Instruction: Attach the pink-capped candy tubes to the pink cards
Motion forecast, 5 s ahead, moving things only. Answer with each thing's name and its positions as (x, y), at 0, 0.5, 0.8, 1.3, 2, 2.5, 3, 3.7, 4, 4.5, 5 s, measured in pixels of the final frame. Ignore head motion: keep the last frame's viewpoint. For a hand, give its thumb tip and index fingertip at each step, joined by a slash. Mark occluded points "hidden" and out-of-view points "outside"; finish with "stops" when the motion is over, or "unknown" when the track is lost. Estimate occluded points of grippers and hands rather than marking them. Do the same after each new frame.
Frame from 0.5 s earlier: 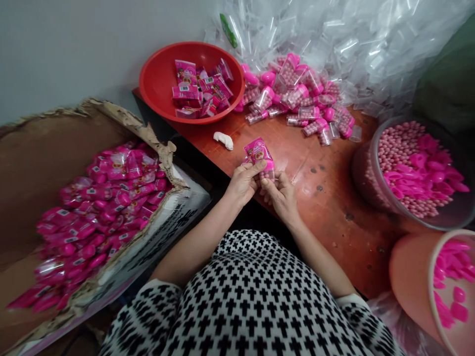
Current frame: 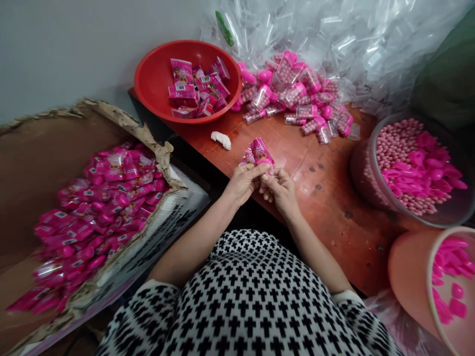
pink printed card sleeve: (261, 153) (262, 156) (253, 157) hidden hidden hidden hidden hidden hidden hidden hidden
pink printed card sleeve: hidden hidden hidden (250, 161) (253, 157) (259, 157) (254, 159) (251, 158) (251, 158) (253, 158) (256, 153)
pink-capped candy tube: hidden hidden hidden hidden hidden hidden (314, 126) (294, 162) (294, 164) (269, 172) (267, 172)
small stack of pink cards: (247, 157) (247, 157) (247, 157) (247, 157) (255, 166) stops
left hand: (273, 166)/(270, 175) (273, 170)/(267, 181) (265, 170)/(262, 177) (188, 153)/(196, 141) (252, 165)/(255, 159) (264, 166)/(262, 167) (248, 157)/(247, 160) (245, 152)/(245, 156) (244, 152)/(245, 156) (252, 153)/(252, 157) (267, 157)/(263, 162)
right hand: (264, 175)/(267, 177) (265, 175)/(267, 181) (264, 179)/(266, 174) (273, 157)/(276, 162) (258, 156)/(264, 151) (266, 158)/(268, 149) (309, 124)/(310, 130) (290, 168)/(296, 159) (288, 169)/(295, 166) (265, 179)/(274, 177) (263, 178)/(272, 176)

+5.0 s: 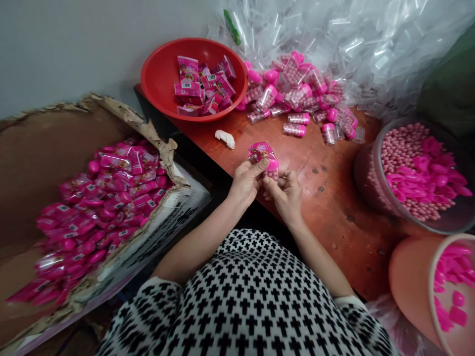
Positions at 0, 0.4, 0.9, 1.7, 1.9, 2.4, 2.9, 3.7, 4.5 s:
pink printed card sleeve: (260, 153) (263, 153) (269, 153) (131, 150) hidden hidden hidden hidden hidden
pink-capped candy tube: (271, 172) (271, 174) (271, 171) (143, 155) hidden hidden hidden hidden hidden
pink printed card sleeve: hidden hidden hidden (256, 161) (256, 161) (260, 161) (267, 158) (255, 159) (257, 156)
pink-capped candy tube: (328, 133) (328, 133) (328, 133) (328, 133) (328, 133) (328, 133) (328, 133) (326, 135) (266, 178)
left hand: (271, 158)/(267, 163) (274, 163)/(268, 172) (276, 165)/(270, 174) (224, 157)/(225, 143) (258, 166)/(258, 159) (258, 166)/(259, 160) (264, 164)/(261, 154) (249, 155)/(248, 159) (264, 156)/(259, 164)
right hand: (267, 178)/(275, 177) (267, 179)/(274, 179) (268, 176)/(275, 174) (283, 162)/(285, 167) (275, 165)/(279, 171) (270, 163)/(273, 169) (270, 157)/(277, 152) (319, 139)/(318, 146) (263, 182)/(262, 188)

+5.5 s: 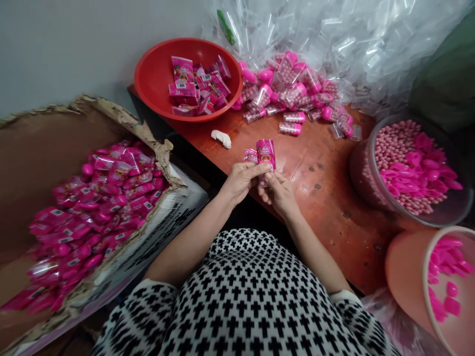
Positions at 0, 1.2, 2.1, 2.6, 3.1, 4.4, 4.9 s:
pink printed card sleeve: hidden (256, 160) (259, 154) (253, 157) (239, 160) (255, 163) (259, 163)
pink-capped candy tube: (290, 129) (290, 129) (290, 129) (290, 129) (284, 128) (270, 147) (274, 147)
left hand: (274, 167)/(268, 178) (254, 164)/(257, 161) (257, 162)/(254, 155) (251, 165)/(248, 168) (240, 161)/(238, 164) (239, 144)/(235, 143) (247, 152)/(236, 139)
right hand: (266, 172)/(263, 183) (268, 164)/(272, 173) (260, 156)/(268, 148) (254, 156)/(262, 152) (275, 131)/(282, 123) (257, 156)/(268, 151) (262, 155)/(271, 150)

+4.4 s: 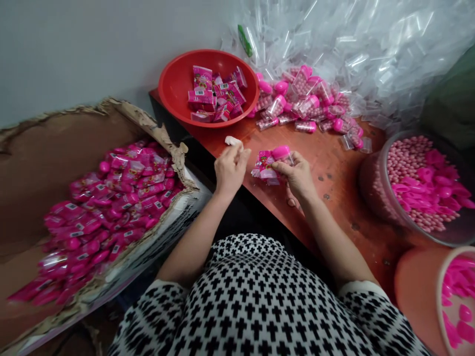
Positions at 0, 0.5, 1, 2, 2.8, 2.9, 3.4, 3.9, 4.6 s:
pink printed card sleeve: (267, 170) (271, 170) (263, 171) (265, 162) (276, 160) (277, 161) (264, 160) (263, 159) (263, 166)
pink-capped candy tube: (284, 156) (289, 156) (289, 167) (278, 183) (282, 184) (283, 184) (277, 181) (275, 183) (275, 187)
left hand: (254, 151)/(249, 149) (261, 159)/(251, 146) (265, 165)/(259, 172) (279, 169)/(273, 178) (286, 172)/(279, 183) (287, 174)/(280, 184) (277, 171)/(270, 176) (275, 171)/(271, 177) (276, 177)/(270, 186)
right hand: (271, 164)/(281, 160) (276, 163)/(284, 159) (291, 163)/(288, 171) (272, 188)/(275, 187) (275, 186)/(276, 189) (276, 186)/(277, 188) (278, 189)/(281, 184) (275, 190)/(278, 188) (276, 191)/(277, 190)

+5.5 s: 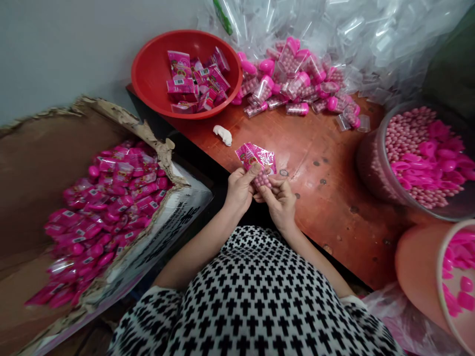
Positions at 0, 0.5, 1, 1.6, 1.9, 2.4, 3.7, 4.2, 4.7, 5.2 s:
pink printed card sleeve: (249, 158) (257, 156) (258, 159) (259, 158) (259, 158) (258, 159) (265, 158) (259, 160) (258, 160) (253, 160)
left hand: (262, 162)/(261, 169) (270, 171)/(269, 177) (261, 168)/(263, 178) (254, 174)/(257, 174) (254, 175)/(256, 178) (254, 177)/(258, 174) (265, 164)/(262, 166) (262, 163)/(261, 173) (265, 165)/(265, 172) (261, 167)/(261, 173)
right hand: (262, 186)/(268, 184) (268, 181)/(270, 180) (266, 184)/(271, 182) (268, 182)/(273, 180) (267, 182)/(272, 181) (264, 186)/(270, 184) (267, 181)/(264, 179) (274, 181)/(271, 175) (263, 185)/(262, 184) (260, 184)/(261, 183)

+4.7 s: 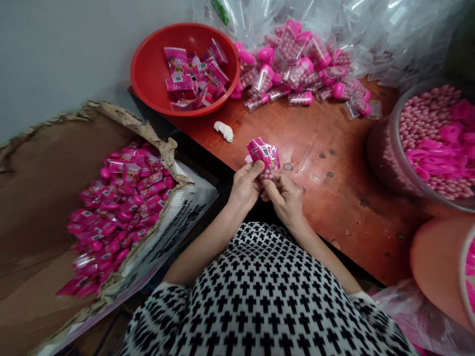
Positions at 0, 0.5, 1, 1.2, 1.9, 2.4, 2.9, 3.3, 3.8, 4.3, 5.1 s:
pink printed card sleeve: (259, 154) (254, 154) (268, 155) (268, 156) (266, 159) (268, 153) (251, 162) (252, 164) (255, 152) (283, 120) (308, 115)
pink-capped candy tube: (268, 172) (265, 170) (267, 174) (267, 175) (265, 178) (266, 173) (256, 180) (254, 183) (265, 172) (288, 165) (319, 156)
left hand: (266, 159)/(267, 167) (262, 162)/(263, 168) (258, 169)/(253, 158) (256, 169)/(260, 166) (255, 170)/(259, 174) (251, 177)/(254, 180) (253, 160)/(254, 171) (251, 156)/(250, 166) (259, 151)/(255, 163) (292, 109)/(286, 120) (320, 111)/(308, 119)
right hand: (265, 181)/(265, 179) (262, 179)/(264, 178) (266, 174)/(265, 176) (265, 176)/(265, 178) (263, 178)/(264, 179) (265, 172)/(266, 177) (252, 183)/(255, 182) (250, 190)/(250, 177) (264, 178)/(267, 170) unknown

